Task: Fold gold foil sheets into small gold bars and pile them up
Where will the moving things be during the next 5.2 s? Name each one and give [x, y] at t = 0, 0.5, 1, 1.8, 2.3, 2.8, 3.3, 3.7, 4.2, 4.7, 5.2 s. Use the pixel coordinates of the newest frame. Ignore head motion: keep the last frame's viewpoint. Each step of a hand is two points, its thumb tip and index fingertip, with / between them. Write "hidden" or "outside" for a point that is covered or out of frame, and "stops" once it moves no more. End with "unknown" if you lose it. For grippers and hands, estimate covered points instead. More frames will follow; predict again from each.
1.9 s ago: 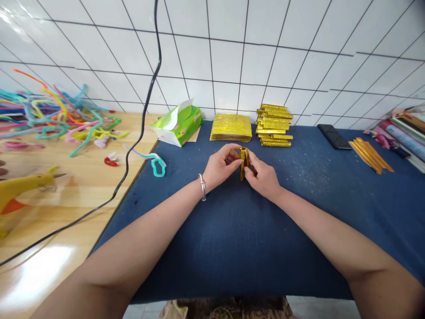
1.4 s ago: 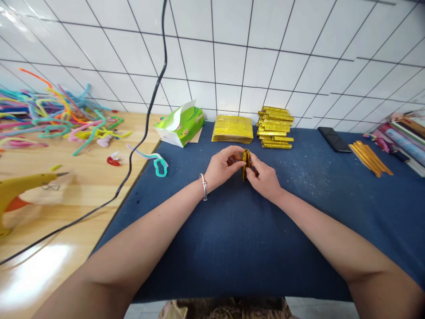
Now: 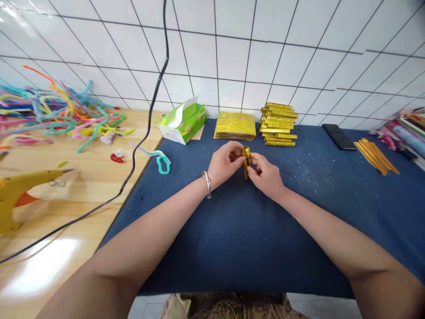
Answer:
folded gold foil bar: [247, 162] [246, 162] [246, 162] [245, 159] [246, 158] [245, 159] [245, 149] [249, 151] [249, 152] stops
left hand: [244, 159]/[244, 151] [243, 153]/[244, 152] [241, 152]/[242, 153] [239, 149]/[238, 152] [238, 149]/[237, 148] [240, 156]/[243, 147] [238, 150]/[238, 146] [243, 154]/[241, 149] stops
right hand: [251, 168]/[249, 154] [250, 168]/[248, 153] [249, 168]/[247, 153] [249, 169]/[248, 152] [250, 167]/[248, 153] [251, 168]/[247, 154] [257, 158]/[261, 144] [261, 155]/[264, 150] [260, 157]/[259, 147] [261, 156]/[258, 149] [262, 153]/[259, 154]

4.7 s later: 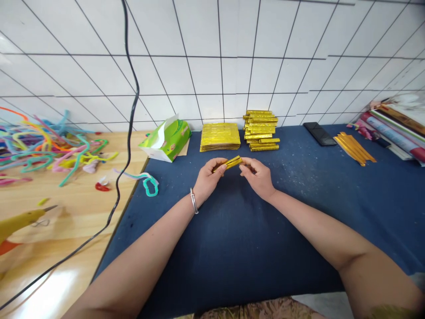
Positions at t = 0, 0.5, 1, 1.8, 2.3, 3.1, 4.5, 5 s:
left hand: [226, 166]/[228, 162] [228, 168]/[229, 163] [228, 168]/[230, 165] stops
right hand: [243, 167]/[240, 160] [243, 164]/[241, 164] [242, 165]/[240, 166] [240, 166]/[238, 165] [241, 167]/[237, 166] [241, 165]/[239, 167] [243, 165]/[243, 167] [244, 165]/[244, 165]

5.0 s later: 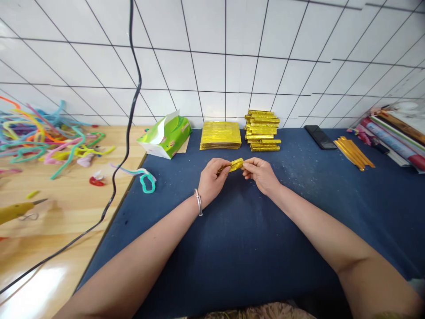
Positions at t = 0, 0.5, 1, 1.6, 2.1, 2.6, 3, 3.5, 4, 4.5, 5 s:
left hand: [228, 168]/[232, 166] [229, 168]/[233, 167] [236, 174]/[236, 167] [232, 172]/[233, 166] [234, 174]/[234, 168] [235, 178]/[236, 165] [234, 176]/[237, 163] [234, 174]/[239, 163] [230, 174]/[239, 164] [236, 177]/[237, 167] [237, 178]/[239, 170]

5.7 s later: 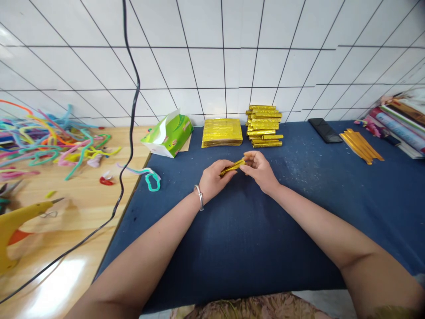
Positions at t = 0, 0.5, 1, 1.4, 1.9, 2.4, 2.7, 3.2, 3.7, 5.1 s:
folded gold foil bar: [233, 167] [232, 168] [232, 169] [234, 170] [225, 178] [227, 183] [232, 174] [230, 174] [230, 178] [228, 167]
left hand: [235, 173]/[235, 166] [233, 173]/[232, 167] [233, 173]/[234, 168] [235, 177]/[235, 169] [233, 180]/[226, 182] [234, 186]/[233, 187] [234, 179]/[233, 176] [231, 179]/[237, 172] [233, 182]/[235, 179] [218, 169]/[218, 165]
right hand: [242, 167]/[244, 157] [241, 169]/[240, 162] [240, 169]/[240, 165] [238, 171]/[238, 166] [231, 184]/[225, 176] [235, 182]/[229, 184] [240, 173]/[236, 176] [234, 181]/[229, 165] [233, 182]/[228, 174] [239, 171]/[236, 167]

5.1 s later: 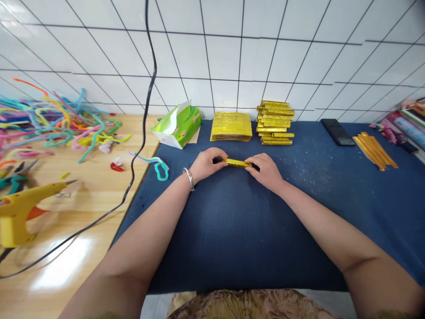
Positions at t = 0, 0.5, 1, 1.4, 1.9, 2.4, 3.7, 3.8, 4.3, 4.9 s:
folded gold foil bar: [238, 163] [237, 164] [244, 169] [239, 165] [239, 168] [239, 161] [240, 166] [240, 166] [240, 167] [237, 165]
left hand: [227, 164]/[227, 160] [228, 165]/[229, 159] [248, 175]/[248, 167] [245, 172]/[245, 161] [245, 177]/[247, 170] [238, 168]/[239, 161] [236, 170]/[238, 166] [238, 170]/[238, 165] [237, 170]/[237, 166] [232, 171]/[231, 161]
right hand: [249, 168]/[245, 163] [247, 170]/[243, 162] [242, 176]/[239, 168] [241, 178]/[238, 168] [243, 177]/[241, 172] [243, 176]/[242, 160] [247, 170]/[242, 163] [249, 170]/[243, 165] [248, 171]/[244, 167] [249, 170]/[247, 162]

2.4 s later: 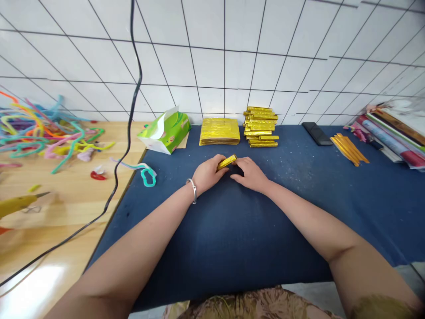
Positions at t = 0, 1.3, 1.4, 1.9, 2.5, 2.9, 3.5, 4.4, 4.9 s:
left hand: [227, 169]/[228, 162] [225, 171]/[226, 167] [227, 171]/[227, 167] [226, 171]/[226, 167] [221, 172]/[220, 162] [215, 172]/[214, 163] [215, 168]/[214, 163] [218, 167]/[217, 164] [219, 169]/[220, 164]
right hand: [232, 176]/[230, 161] [236, 171]/[230, 164] [237, 170]/[232, 165] [236, 171]/[233, 167] [238, 170]/[235, 162] [239, 169]/[237, 163] [241, 166]/[238, 162] [238, 168]/[237, 163] [238, 170]/[236, 163]

